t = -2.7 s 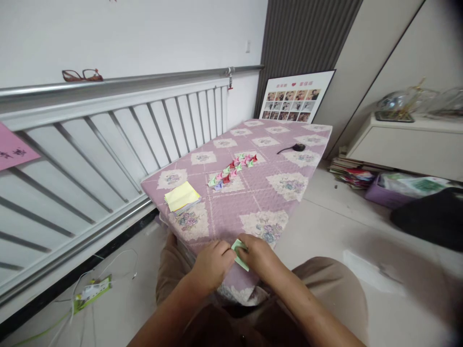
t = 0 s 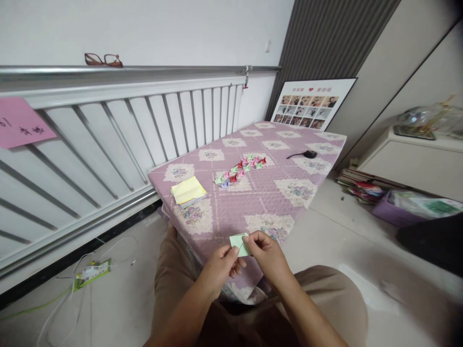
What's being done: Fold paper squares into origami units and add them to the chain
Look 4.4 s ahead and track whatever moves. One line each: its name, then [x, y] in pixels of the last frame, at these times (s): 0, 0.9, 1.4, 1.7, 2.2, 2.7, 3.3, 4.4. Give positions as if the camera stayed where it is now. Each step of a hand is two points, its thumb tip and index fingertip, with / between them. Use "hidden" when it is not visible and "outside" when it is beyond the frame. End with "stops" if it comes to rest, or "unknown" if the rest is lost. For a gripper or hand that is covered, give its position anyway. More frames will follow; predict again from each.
left hand: [239, 246]/[242, 255] [239, 254]/[239, 268] [234, 250]/[234, 251] [233, 250]/[236, 248] [232, 246]/[233, 243] [233, 245]/[233, 247] [231, 252]/[230, 253] [234, 247]/[233, 242]
right hand: [244, 236]/[251, 247] [243, 234]/[248, 246] [240, 243]/[241, 245] [244, 248]/[244, 248] [243, 248]/[243, 241] [243, 249]/[245, 250] [245, 256]/[240, 253] [243, 250]/[247, 246]

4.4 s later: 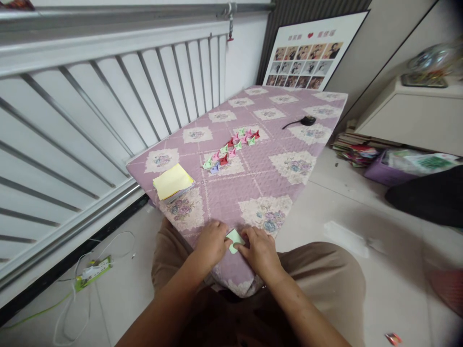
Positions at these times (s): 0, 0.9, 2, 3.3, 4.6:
left hand: [229, 239]/[227, 233] [228, 244]/[231, 242] [226, 255]/[225, 258] [228, 261]/[234, 249] [229, 253]/[227, 248]
right hand: [239, 242]/[243, 237] [241, 243]/[235, 234] [241, 252]/[243, 254] [241, 257]/[234, 246] [239, 249]/[238, 247]

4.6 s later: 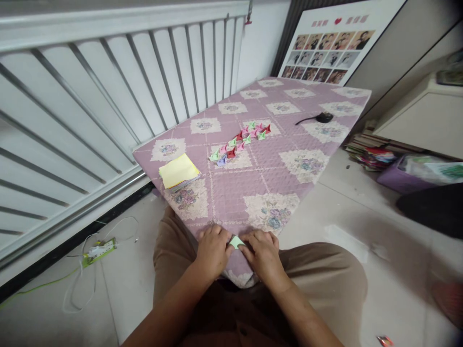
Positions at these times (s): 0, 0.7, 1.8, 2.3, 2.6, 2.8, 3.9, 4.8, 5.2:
light green origami paper: [237, 242] [237, 247] [235, 251] [233, 254] [233, 258] [233, 259] [235, 266] stops
left hand: [232, 245]/[230, 240] [227, 252]/[231, 251] [230, 250]/[234, 243] [234, 256]/[239, 251] [230, 258]/[239, 252] [230, 260]/[240, 254] [230, 268]/[233, 274] [231, 268]/[228, 272] [232, 272]/[230, 281]
right hand: [242, 242]/[241, 240] [246, 252]/[244, 253] [240, 257]/[243, 258] [237, 261]/[242, 266] [239, 261]/[241, 269] [240, 262]/[239, 266] [243, 264]/[237, 264] [234, 264]/[236, 271] [236, 262]/[241, 258]

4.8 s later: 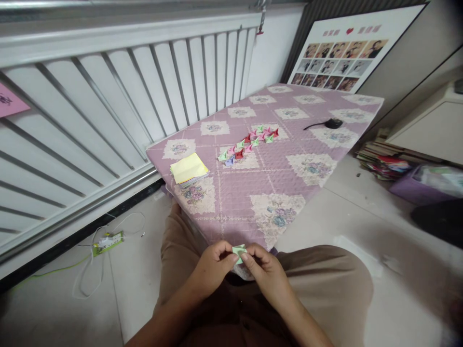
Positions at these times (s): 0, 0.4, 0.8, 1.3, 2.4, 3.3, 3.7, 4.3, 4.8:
light green origami paper: [239, 254] [241, 255] [241, 256] [240, 256] [246, 246] [240, 237] stops
left hand: [237, 257]/[234, 261] [239, 261]/[236, 268] [237, 261]/[231, 268] [238, 263]/[236, 268] [239, 255]/[238, 251] [235, 235]/[238, 235] [232, 234]/[235, 234] [233, 236]/[234, 239] [232, 241]/[235, 241]
right hand: [241, 253]/[242, 260] [242, 250]/[247, 248] [242, 248]/[241, 248] [242, 247]/[247, 259] [247, 234]/[252, 246] [244, 237]/[241, 235] [244, 236]/[242, 236] [244, 236]/[245, 242] [245, 245]/[241, 243]

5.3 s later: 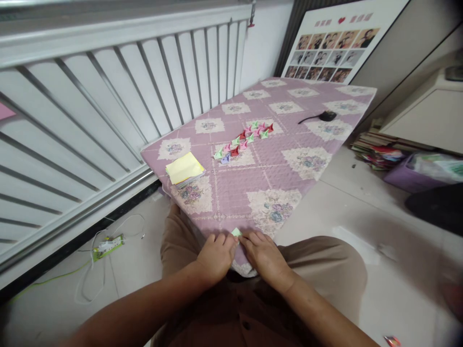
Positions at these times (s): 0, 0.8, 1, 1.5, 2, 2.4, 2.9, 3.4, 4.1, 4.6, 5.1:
left hand: [232, 251]/[240, 241] [234, 238]/[230, 230] [234, 238]/[231, 230] [232, 238]/[232, 231] [234, 239]/[231, 233] [233, 237]/[233, 235] [233, 240]/[231, 242] [230, 239]/[229, 242] [229, 235]/[227, 238] stops
right hand: [246, 246]/[238, 242] [244, 236]/[241, 232] [244, 237]/[239, 231] [243, 235]/[238, 232] [243, 237]/[238, 231] [240, 236]/[239, 239] [237, 237]/[239, 241] [237, 237]/[239, 238] [237, 233]/[242, 236] stops

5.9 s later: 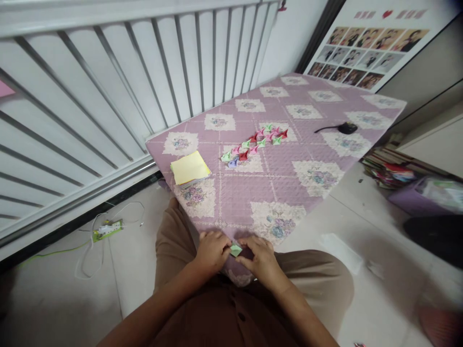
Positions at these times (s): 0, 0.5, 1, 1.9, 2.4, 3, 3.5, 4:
light green origami paper: [236, 250] [235, 249] [239, 234] [237, 236] [232, 236] [233, 236] [238, 238] [238, 237]
left hand: [230, 248]/[229, 248] [231, 247]/[229, 250] [227, 231]/[229, 232] [227, 235]/[232, 237] [225, 237]/[231, 232] [226, 240]/[232, 230] [230, 239]/[235, 239] [230, 241]/[236, 235]
right hand: [239, 255]/[238, 244] [238, 248]/[239, 254] [248, 236]/[248, 240] [247, 238]/[243, 238] [239, 235]/[235, 233] [238, 237]/[233, 230] [240, 240]/[236, 232] [249, 236]/[244, 232]

